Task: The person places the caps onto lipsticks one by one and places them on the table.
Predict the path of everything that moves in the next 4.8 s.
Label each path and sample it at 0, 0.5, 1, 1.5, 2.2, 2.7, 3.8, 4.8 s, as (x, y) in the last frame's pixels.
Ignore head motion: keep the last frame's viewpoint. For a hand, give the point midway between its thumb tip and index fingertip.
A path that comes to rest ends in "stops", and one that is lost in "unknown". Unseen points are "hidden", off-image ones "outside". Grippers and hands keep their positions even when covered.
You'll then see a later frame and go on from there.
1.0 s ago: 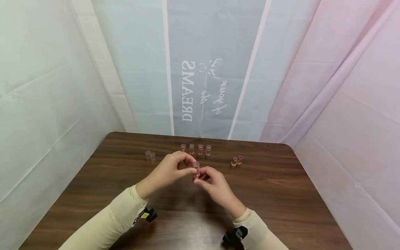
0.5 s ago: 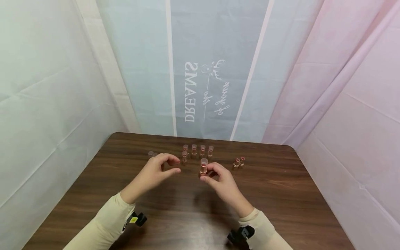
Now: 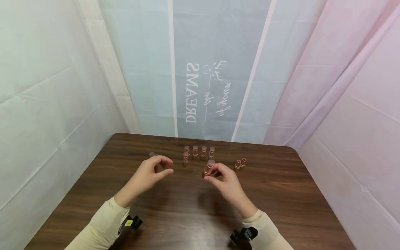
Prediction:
rose-gold lipstick with clear cap: (209, 168) (206, 160) (195, 159) stops
left hand: (175, 170) (166, 163) (160, 159) (157, 158) (160, 160) (163, 162) (152, 153) (148, 156)
right hand: (208, 177) (205, 167) (196, 165) (196, 165) (213, 158) (227, 163) (244, 155) (251, 156)

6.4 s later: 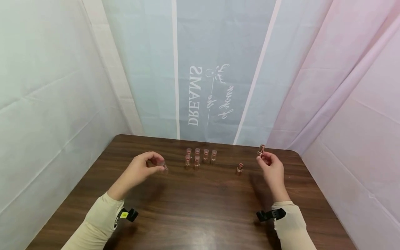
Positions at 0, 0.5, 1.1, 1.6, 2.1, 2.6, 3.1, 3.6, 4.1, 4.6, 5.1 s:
rose-gold lipstick tube: (261, 151) (240, 154) (211, 174) (204, 180) (201, 184) stops
clear lipstick cap: (163, 167) (167, 169) (174, 176) (181, 181) (190, 176) (200, 175) (201, 178) stops
left hand: (165, 166) (169, 170) (178, 177) (185, 183) (193, 179) (203, 178) (205, 179) stops
right hand: (263, 157) (242, 160) (212, 180) (205, 187) (202, 191) (202, 193) (202, 191) stops

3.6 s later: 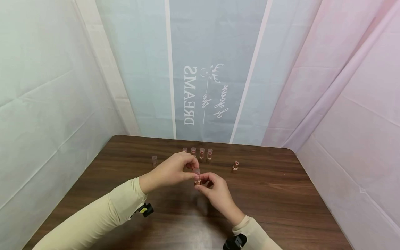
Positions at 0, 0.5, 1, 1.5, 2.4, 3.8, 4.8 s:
rose-gold lipstick tube: (198, 182) (198, 181) (198, 182) (198, 182) (199, 180) (204, 162) (201, 164)
clear lipstick cap: (198, 175) (198, 175) (198, 175) (198, 176) (200, 173) (205, 158) (202, 159)
left hand: (200, 176) (201, 176) (202, 175) (202, 177) (194, 177) (170, 171) (160, 163)
right hand: (198, 185) (199, 185) (199, 185) (198, 186) (200, 186) (205, 168) (203, 168)

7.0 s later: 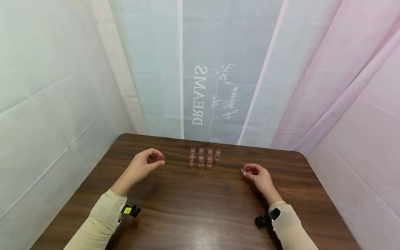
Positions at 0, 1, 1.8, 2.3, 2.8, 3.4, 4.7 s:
rose-gold lipstick tube: (244, 169) (244, 169) (244, 169) (246, 164) (234, 164) (216, 170) (211, 172)
clear lipstick cap: hidden (162, 161) (161, 162) (165, 163) (170, 162) (177, 163) (196, 158)
left hand: (165, 161) (165, 157) (165, 161) (168, 160) (173, 159) (182, 160) (200, 159)
right hand: (248, 170) (246, 173) (247, 174) (248, 171) (235, 171) (217, 178) (212, 179)

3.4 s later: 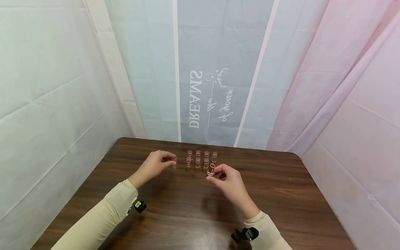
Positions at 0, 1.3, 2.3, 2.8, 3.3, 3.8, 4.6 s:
rose-gold lipstick tube: (211, 170) (207, 173) (204, 176) (205, 176) (205, 176) (209, 170) (216, 167)
clear lipstick cap: (174, 165) (192, 159) (205, 169) (205, 170) (205, 170) (211, 164) (218, 160)
left hand: (178, 162) (195, 159) (208, 168) (208, 170) (209, 170) (204, 173) (191, 180)

